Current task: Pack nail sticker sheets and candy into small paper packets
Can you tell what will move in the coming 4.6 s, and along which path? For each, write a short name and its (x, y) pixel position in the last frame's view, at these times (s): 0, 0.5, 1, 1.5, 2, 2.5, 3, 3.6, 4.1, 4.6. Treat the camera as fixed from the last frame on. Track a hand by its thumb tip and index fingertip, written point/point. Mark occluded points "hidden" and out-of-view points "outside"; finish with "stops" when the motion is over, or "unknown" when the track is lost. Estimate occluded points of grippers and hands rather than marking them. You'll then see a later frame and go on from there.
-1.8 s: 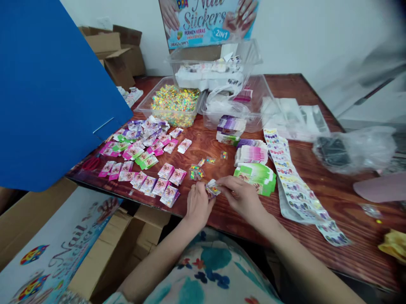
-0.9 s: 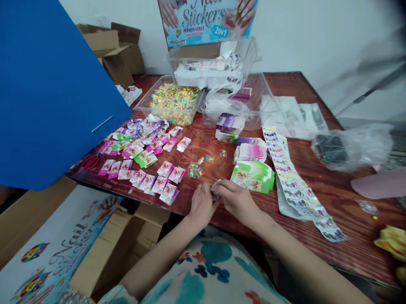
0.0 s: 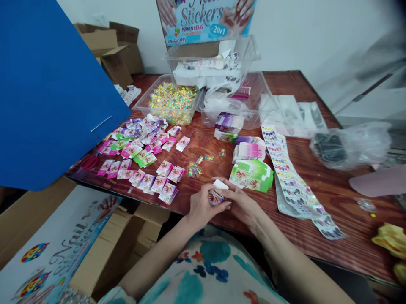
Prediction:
purple paper packet: (216, 195) (217, 195) (217, 198) (216, 195) (220, 199) (222, 204) (222, 202) (218, 199) (204, 190) (148, 180)
left hand: (227, 202)/(215, 188) (226, 200)/(216, 189) (227, 203)/(215, 193) (225, 200)/(212, 187) (215, 192)/(213, 188) (217, 195)/(215, 191) (218, 197)/(218, 192) (214, 191)/(213, 187) (198, 187)/(196, 182) (150, 173)/(149, 169)
right hand: (218, 191)/(215, 179) (218, 192)/(217, 185) (219, 196)/(220, 192) (222, 193)/(219, 193) (224, 192)/(221, 190) (225, 197)/(223, 196) (226, 195)/(221, 193) (226, 197)/(219, 193) (208, 187)/(205, 179) (174, 167)/(177, 166)

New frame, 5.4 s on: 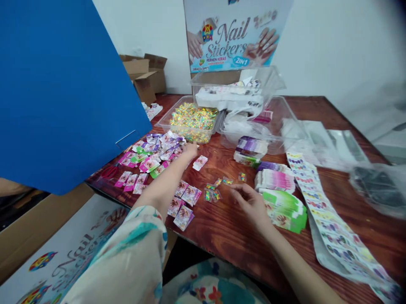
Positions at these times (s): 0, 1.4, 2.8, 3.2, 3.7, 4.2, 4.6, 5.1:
purple paper packet: hidden (237, 216) (245, 215) (238, 211) (226, 217) (213, 209) (211, 208) (221, 211)
nail sticker sheet: hidden (331, 211) (270, 243) (264, 239) (248, 239) (236, 220) (231, 210) (245, 212)
small clear candy sachet: (242, 177) (242, 177) (242, 177) (242, 177) (242, 177) (240, 174) (234, 209) (242, 210)
left hand: (199, 152)/(196, 145) (261, 228)/(248, 220) (274, 237)/(255, 217) (262, 227)/(248, 214) (249, 229)/(236, 219) (234, 218)/(221, 210) (229, 209)/(218, 205) (234, 215)/(224, 208)
right hand: (233, 189)/(230, 188) (330, 190)/(327, 195) (291, 237)/(272, 222) (279, 251)/(262, 227) (259, 245)/(242, 228) (241, 176)/(237, 177) (235, 208)/(234, 206) (250, 210)/(248, 204)

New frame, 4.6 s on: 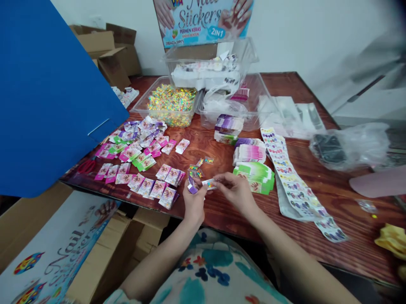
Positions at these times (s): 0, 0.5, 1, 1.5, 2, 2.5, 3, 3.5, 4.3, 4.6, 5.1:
purple paper packet: (192, 186) (201, 187) (213, 191) (214, 193) (217, 189) (215, 197) (220, 201) (216, 200) (213, 201) (209, 194) (156, 164)
nail sticker sheet: (209, 184) (221, 183) (217, 188) (217, 190) hidden hidden hidden hidden hidden hidden hidden
small clear candy sachet: (213, 183) (219, 182) (216, 189) (217, 192) hidden hidden hidden hidden hidden hidden hidden
left hand: (208, 184)/(199, 182) (213, 188)/(205, 183) (212, 197)/(211, 189) (214, 199)/(213, 188) (214, 199)/(214, 190) (222, 200)/(213, 188) (213, 194)/(215, 195) (208, 191)/(209, 186) (204, 190)/(207, 183) (221, 195)/(210, 182) (160, 165)/(156, 159)
right hand: (213, 182)/(212, 180) (224, 181)/(224, 177) (220, 185)/(216, 187) (220, 188)/(213, 185) (221, 195)/(205, 185) (224, 195)/(225, 175) (218, 193)/(217, 194) (219, 197)/(217, 194) (215, 205)/(209, 195) (214, 193)/(210, 185) (190, 150)/(187, 149)

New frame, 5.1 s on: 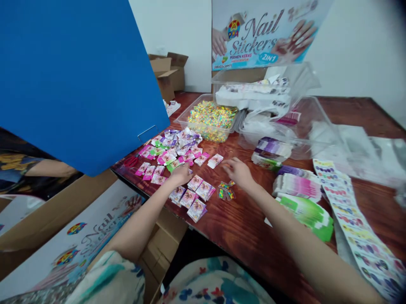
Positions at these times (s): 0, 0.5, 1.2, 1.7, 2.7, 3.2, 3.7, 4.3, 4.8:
pink paper packet: (215, 160) (215, 155) (231, 207) (262, 253) (239, 238) (240, 250) (226, 250) (238, 241) (240, 246)
nail sticker sheet: hidden hidden (358, 224) (349, 220) (272, 243) (267, 238) (248, 232) (241, 209) (250, 215)
small clear candy sachet: (243, 181) (243, 181) (243, 181) (243, 181) (243, 181) (243, 181) (243, 181) (246, 201) (250, 213)
left hand: (193, 174)/(189, 167) (216, 166)/(211, 153) (228, 206)/(235, 200) (300, 234)/(290, 210) (274, 224)/(272, 221) (273, 237)/(266, 239) (251, 231)/(248, 233) (241, 208)/(240, 211) (249, 210)/(248, 217)
right hand: (225, 167)/(221, 164) (215, 161)/(217, 156) (348, 201)/(340, 192) (390, 215)/(383, 218) (294, 247)/(276, 229) (280, 256)/(266, 234) (261, 213)/(248, 208) (248, 199)/(243, 197) (253, 215)/(249, 207)

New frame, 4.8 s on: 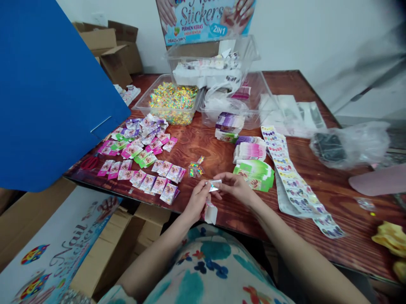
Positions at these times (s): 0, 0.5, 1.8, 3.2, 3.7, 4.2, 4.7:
pink paper packet: (210, 212) (213, 193) (221, 192) (223, 193) (221, 195) (220, 197) (223, 201)
nail sticker sheet: (214, 185) (220, 191) hidden hidden hidden hidden hidden
small clear candy sachet: (214, 183) (220, 191) hidden hidden hidden hidden hidden
left hand: (212, 181)/(213, 187) (198, 171)/(206, 177) (223, 198)/(219, 186) (221, 195)/(219, 185) (216, 192)/(218, 190) (214, 189)/(214, 186) (215, 191)/(215, 187)
right hand: (215, 183)/(214, 178) (224, 190)/(221, 193) (228, 188)/(218, 178) (230, 187)/(237, 169) (228, 192)/(221, 181) (225, 195)/(218, 190) (228, 196)/(221, 191)

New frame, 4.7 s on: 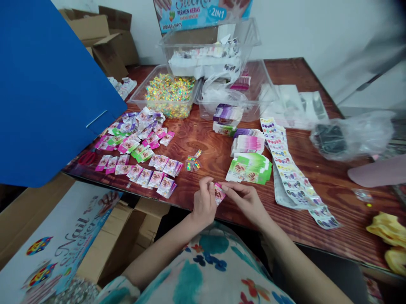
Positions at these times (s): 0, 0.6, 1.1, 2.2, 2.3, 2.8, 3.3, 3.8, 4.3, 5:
pink paper packet: (219, 193) (201, 194) (182, 190) (156, 159) (153, 158) (156, 162) (156, 162) hidden hidden hidden
purple paper packet: hidden hidden hidden hidden hidden hidden (136, 130) (168, 173) (196, 192) (205, 200)
left hand: (211, 184)/(211, 180) (193, 186)/(197, 182) (177, 203)/(174, 199) (153, 158)/(157, 154) (149, 154)/(153, 149) (142, 137)/(137, 137) (139, 128)/(138, 130) (169, 169)/(175, 171) (201, 199)/(201, 191) (210, 174)/(211, 191)
right hand: (223, 189)/(217, 184) (203, 194)/(196, 186) (184, 185)/(182, 180) (192, 168)/(190, 166) (193, 169)/(191, 167) (193, 171)/(190, 170) (199, 162)/(195, 161) (207, 164)/(201, 162) (291, 148)/(284, 144) (276, 150)/(274, 146)

